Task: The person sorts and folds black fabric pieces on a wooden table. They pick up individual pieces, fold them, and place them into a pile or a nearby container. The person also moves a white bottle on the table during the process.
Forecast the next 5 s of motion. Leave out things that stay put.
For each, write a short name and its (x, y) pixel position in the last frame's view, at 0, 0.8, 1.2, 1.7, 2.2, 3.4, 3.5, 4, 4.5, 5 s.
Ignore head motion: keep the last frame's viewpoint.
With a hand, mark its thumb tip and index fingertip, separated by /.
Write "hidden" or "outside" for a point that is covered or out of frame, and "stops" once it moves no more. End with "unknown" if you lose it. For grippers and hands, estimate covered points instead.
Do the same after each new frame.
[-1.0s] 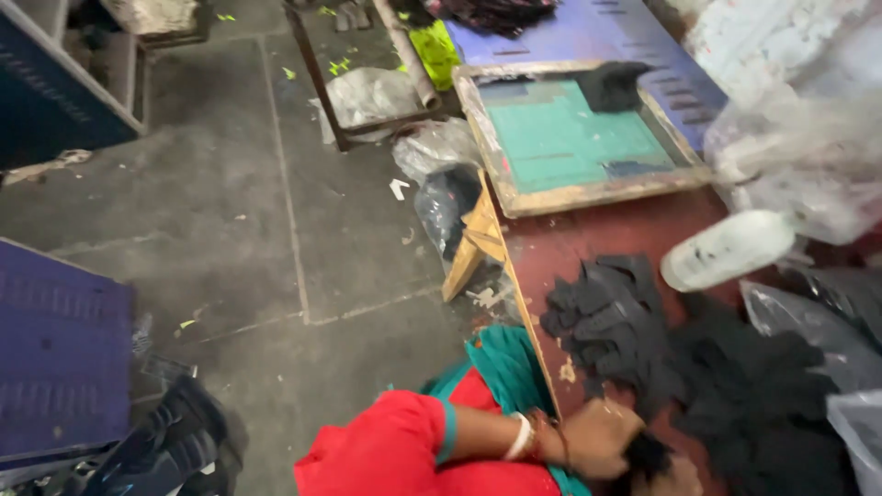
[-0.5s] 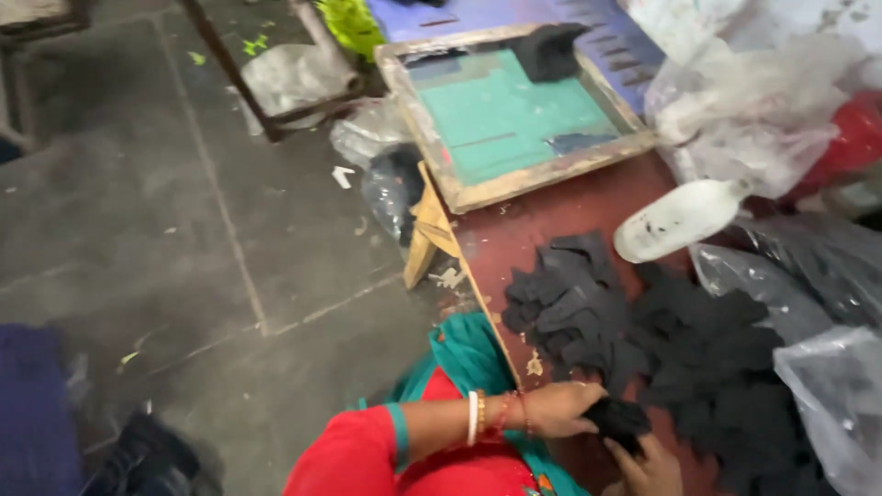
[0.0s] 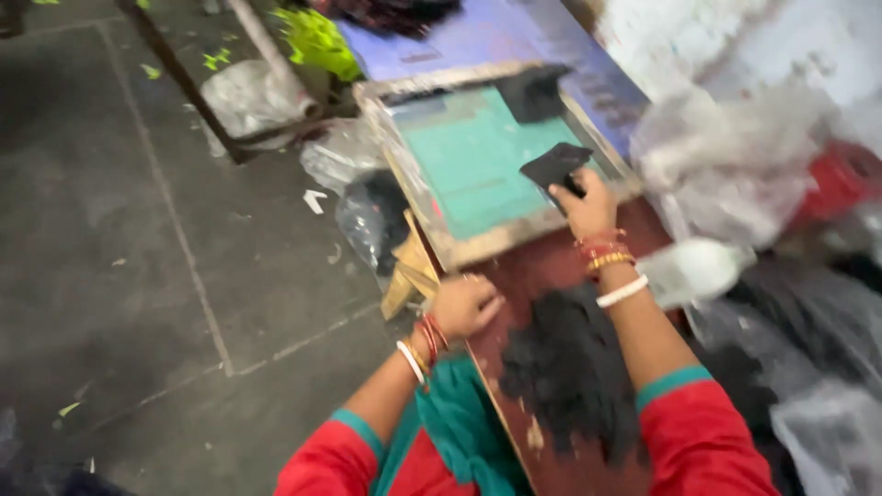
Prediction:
stack of black fabric pieces: (557, 168) (554, 84) (556, 90) (553, 87) (555, 86) hidden hidden hidden hidden hidden
stack of black fabric pieces: hidden hidden hidden hidden hidden (622, 393) (633, 390) (589, 347) (593, 406) (600, 391)
left hand: (500, 301)/(490, 300) (516, 313)/(499, 322) (516, 315)/(498, 325) (516, 315)/(499, 321) (517, 304)/(504, 307) (596, 371)/(592, 321) (587, 370)/(592, 325) (570, 366)/(576, 327) (566, 421)/(578, 397) (580, 415)/(585, 390)
right hand: (552, 186)/(570, 171) (528, 109)/(552, 100) (525, 111)/(572, 97) (517, 110)/(563, 95) (520, 113)/(573, 86) (621, 413)/(635, 371) (627, 419)/(641, 386) (583, 357)/(612, 327) (595, 434)/(610, 409) (603, 403)/(614, 369)

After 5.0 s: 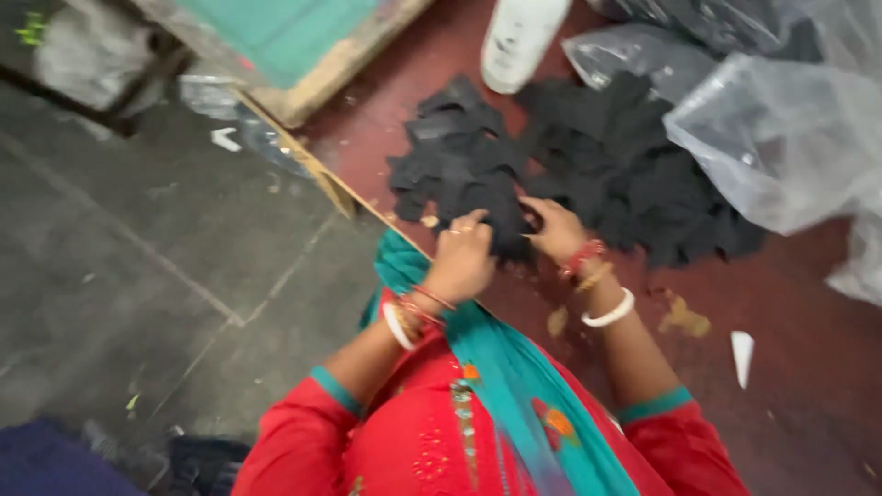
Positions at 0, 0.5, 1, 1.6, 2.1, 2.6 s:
stack of black fabric pieces: (510, 229) (531, 235) (535, 247) (551, 241) (543, 240) (550, 221)
left hand: (491, 259)/(487, 234) (513, 260)/(502, 239) (515, 269)/(514, 235) (529, 265)/(537, 231) (521, 267)/(520, 238) (545, 251)/(534, 230)
right hand: (525, 239)/(525, 203) (526, 255)/(536, 223) (529, 260)/(537, 237) (543, 250)/(548, 215) (552, 248)/(560, 223) (573, 245)/(583, 222)

